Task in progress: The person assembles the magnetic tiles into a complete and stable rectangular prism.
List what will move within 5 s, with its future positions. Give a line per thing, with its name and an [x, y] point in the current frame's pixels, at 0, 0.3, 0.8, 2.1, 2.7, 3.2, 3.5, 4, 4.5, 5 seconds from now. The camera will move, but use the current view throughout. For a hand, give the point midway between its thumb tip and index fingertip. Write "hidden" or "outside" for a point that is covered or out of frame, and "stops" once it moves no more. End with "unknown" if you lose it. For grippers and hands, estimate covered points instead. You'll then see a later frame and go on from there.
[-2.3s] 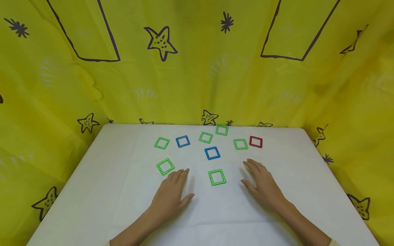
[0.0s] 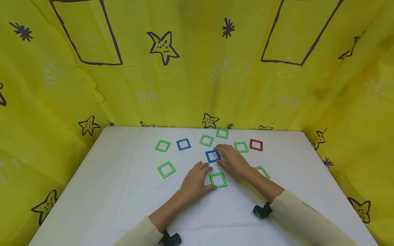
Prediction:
green square magnetic tile: [218, 180] [218, 180] [218, 180] [206, 166] [202, 159] stops
left hand: [218, 178] [218, 180] [219, 181] [206, 166] [204, 159] [204, 157] unknown

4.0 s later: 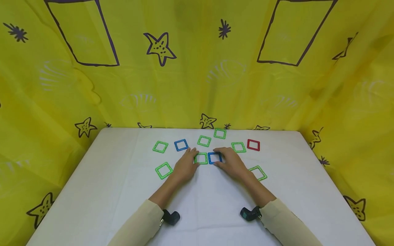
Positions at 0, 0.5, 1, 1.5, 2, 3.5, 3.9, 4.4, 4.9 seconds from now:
left hand: [202, 158] [202, 158] [202, 157] [200, 155] [193, 155] [167, 171] [168, 171] [168, 170] [171, 168]

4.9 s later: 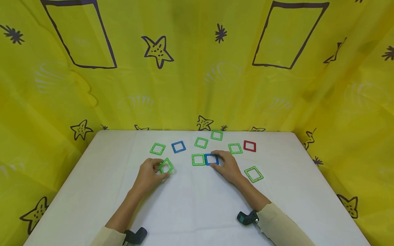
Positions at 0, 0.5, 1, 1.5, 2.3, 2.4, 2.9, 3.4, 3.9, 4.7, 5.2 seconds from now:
green square magnetic tile: [166, 167] [170, 163] [176, 161] [181, 159] [188, 156] [189, 156] stops
left hand: [168, 169] [174, 165] [179, 163] [184, 161] [192, 158] stops

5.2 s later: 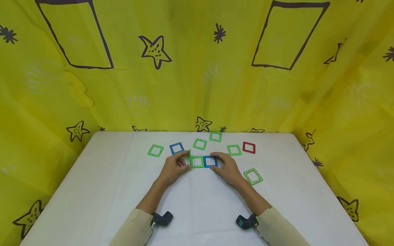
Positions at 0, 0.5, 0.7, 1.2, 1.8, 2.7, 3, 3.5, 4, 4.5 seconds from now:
right hand: [213, 161] [214, 161] [217, 162] [225, 166] [231, 167] [247, 171] [249, 170] [253, 172] [253, 173] [255, 168]

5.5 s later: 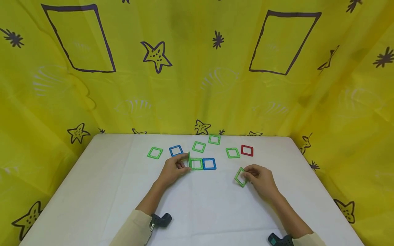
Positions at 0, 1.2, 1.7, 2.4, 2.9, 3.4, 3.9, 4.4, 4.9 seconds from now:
green square magnetic tile: [242, 177] [224, 169] [220, 167] [211, 165] [207, 164] [203, 163] [200, 163] stops
right hand: [247, 173] [233, 170] [229, 167] [220, 165] [216, 164] [211, 163] [208, 163] stops

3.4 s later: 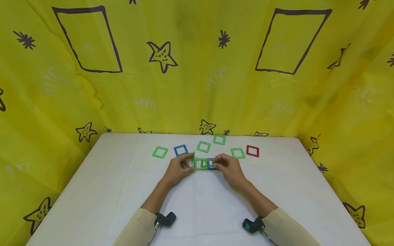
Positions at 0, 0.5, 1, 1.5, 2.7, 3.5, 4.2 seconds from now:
right hand: [216, 163] [213, 164] [211, 164] [211, 165] [212, 166] [223, 157] [231, 156]

